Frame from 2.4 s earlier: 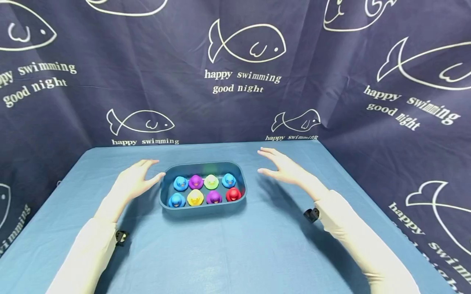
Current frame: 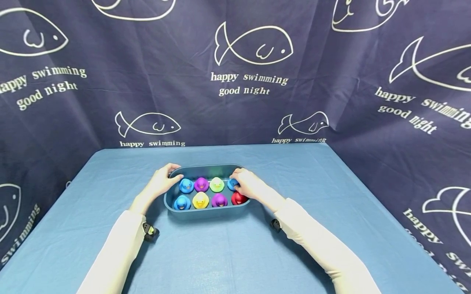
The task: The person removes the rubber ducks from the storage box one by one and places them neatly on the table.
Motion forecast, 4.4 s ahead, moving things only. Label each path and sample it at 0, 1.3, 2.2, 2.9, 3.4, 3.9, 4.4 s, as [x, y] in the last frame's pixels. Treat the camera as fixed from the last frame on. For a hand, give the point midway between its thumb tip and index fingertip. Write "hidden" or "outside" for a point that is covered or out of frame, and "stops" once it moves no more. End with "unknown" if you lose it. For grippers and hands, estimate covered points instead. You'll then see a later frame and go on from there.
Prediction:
blue rubber duck: [233, 184] [229, 181] [239, 173] [252, 169] [256, 173] [256, 179] [256, 182]
right hand: [237, 183] [231, 180] [241, 172] [255, 167] [260, 173] [260, 178] [262, 181]

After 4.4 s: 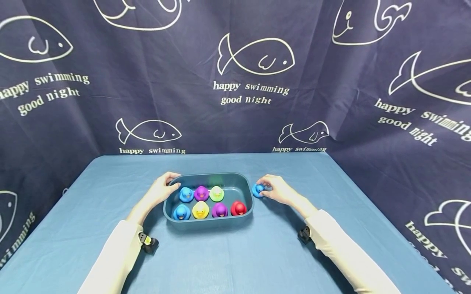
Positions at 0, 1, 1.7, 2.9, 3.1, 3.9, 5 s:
right hand: [264, 189] [262, 184] [246, 178] [220, 187] stops

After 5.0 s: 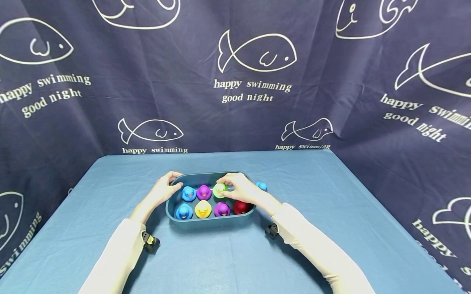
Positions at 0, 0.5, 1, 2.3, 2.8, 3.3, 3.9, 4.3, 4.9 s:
light green rubber duck: [219, 190] [224, 187] [235, 181] [267, 178] [274, 182] [276, 187] stops
right hand: [223, 189] [229, 186] [239, 182] [274, 179] [280, 181] [282, 186] [283, 187] [278, 179] [258, 176]

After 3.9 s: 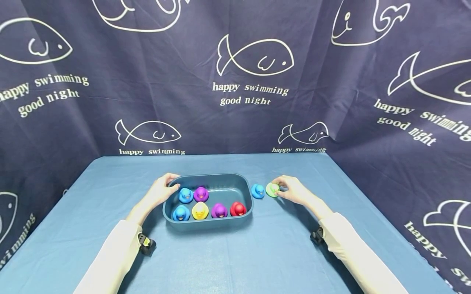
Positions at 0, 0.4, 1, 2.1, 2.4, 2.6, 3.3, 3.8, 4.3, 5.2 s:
right hand: [279, 189] [275, 181] [255, 178] [216, 185] [209, 187] [206, 189] [201, 194] [205, 195] stops

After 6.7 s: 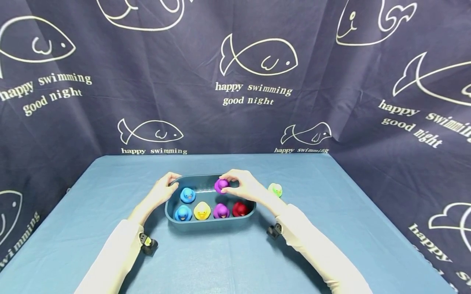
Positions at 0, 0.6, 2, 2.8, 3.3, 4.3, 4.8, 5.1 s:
purple rubber duck: [222, 186] [230, 185] [263, 182] [278, 183] [285, 182] [291, 189] stops
right hand: [225, 186] [235, 185] [268, 182] [283, 183] [290, 182] [298, 188] stops

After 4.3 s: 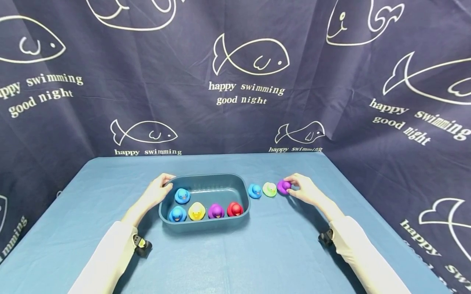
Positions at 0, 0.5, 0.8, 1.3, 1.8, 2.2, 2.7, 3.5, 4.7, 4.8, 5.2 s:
right hand: [292, 187] [291, 188] [291, 188] [287, 181] [271, 176] [255, 175] [237, 180] [214, 187] [188, 192] [188, 193] [186, 195]

